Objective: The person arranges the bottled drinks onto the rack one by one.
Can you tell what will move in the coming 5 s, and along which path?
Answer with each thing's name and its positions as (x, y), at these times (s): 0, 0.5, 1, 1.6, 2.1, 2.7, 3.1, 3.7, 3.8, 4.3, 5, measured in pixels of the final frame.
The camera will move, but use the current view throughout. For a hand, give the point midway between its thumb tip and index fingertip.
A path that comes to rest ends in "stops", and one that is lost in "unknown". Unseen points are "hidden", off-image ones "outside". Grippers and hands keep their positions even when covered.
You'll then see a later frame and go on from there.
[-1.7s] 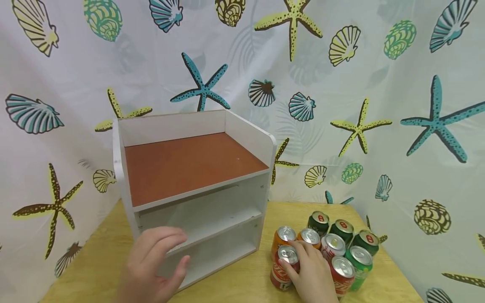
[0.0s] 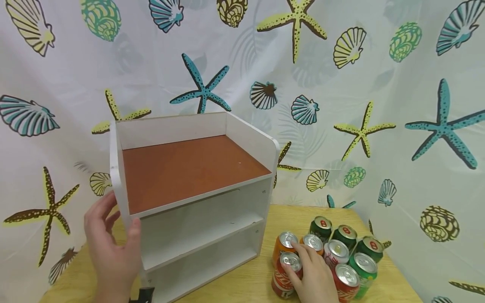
red cola can with purple band: (286, 275) (286, 275) (286, 275) (284, 275) (284, 275) (284, 274) (285, 270) (280, 256) (278, 251) (263, 225) (231, 188)
right hand: (286, 248) (286, 249) (282, 257) (283, 261) (283, 262) (281, 260) (282, 254) (276, 237) (273, 231) (259, 205) (228, 167)

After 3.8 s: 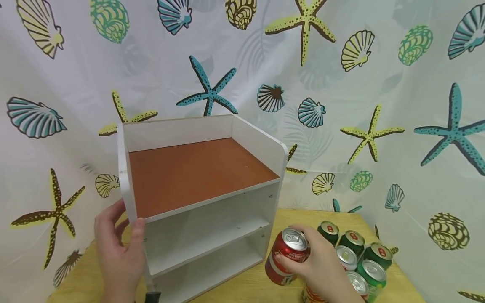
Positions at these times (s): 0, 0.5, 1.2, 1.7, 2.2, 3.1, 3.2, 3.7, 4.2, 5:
red cola can with purple band: (286, 257) (273, 231) (243, 193) (220, 175) (207, 170) (199, 168) stops
right hand: (281, 236) (268, 210) (238, 171) (217, 153) (204, 149) (195, 148) (195, 149) (195, 148) (200, 145) (207, 164)

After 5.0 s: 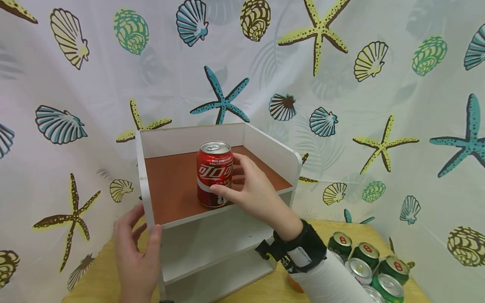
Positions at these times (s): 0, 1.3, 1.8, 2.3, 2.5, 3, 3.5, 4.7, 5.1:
red cola can with purple band: (214, 174) (204, 174) (195, 174) (188, 176) (183, 177) (176, 178) (170, 180) stops
right hand: (223, 170) (213, 170) (205, 171) (197, 172) (193, 173) (187, 175) (182, 177) (204, 178) (225, 187)

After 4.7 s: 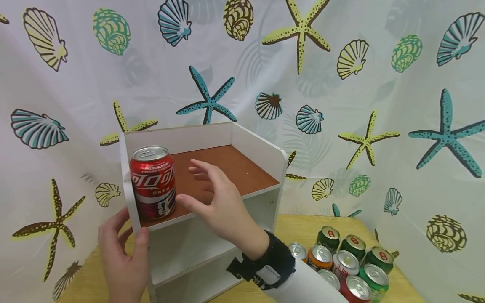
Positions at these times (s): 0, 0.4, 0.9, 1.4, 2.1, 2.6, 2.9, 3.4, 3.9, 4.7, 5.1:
red cola can with yellow band: (329, 281) (329, 281) (329, 281) (329, 281) (329, 281) (329, 281) (329, 281) (329, 281) (333, 291) (329, 289) (327, 288)
right hand: (189, 178) (210, 187) (244, 186) (271, 200) (303, 218) (312, 239) (316, 254) (316, 269) (314, 273) (313, 277) (313, 279)

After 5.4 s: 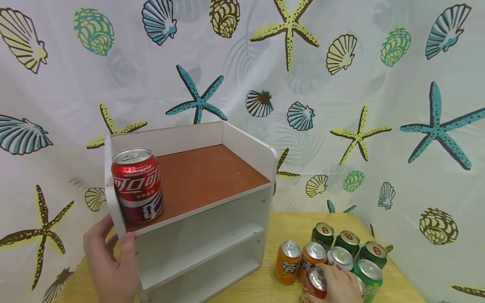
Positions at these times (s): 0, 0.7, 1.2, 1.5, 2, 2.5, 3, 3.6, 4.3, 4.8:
red cola can with yellow band: (314, 287) (315, 280) (313, 268) (311, 260) (303, 241) (295, 227) (282, 210) (264, 196) (253, 182) (241, 174)
right hand: (307, 276) (307, 262) (305, 248) (303, 241) (297, 222) (290, 209) (278, 191) (260, 178) (249, 163) (239, 155)

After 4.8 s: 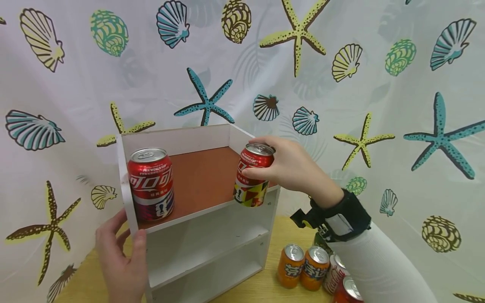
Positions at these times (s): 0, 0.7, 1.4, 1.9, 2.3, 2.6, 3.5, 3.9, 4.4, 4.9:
red cola can with yellow band: (253, 175) (235, 169) (231, 170) stops
right hand: (248, 157) (230, 151) (226, 153) (224, 154) (229, 148) (231, 151) (236, 167) stops

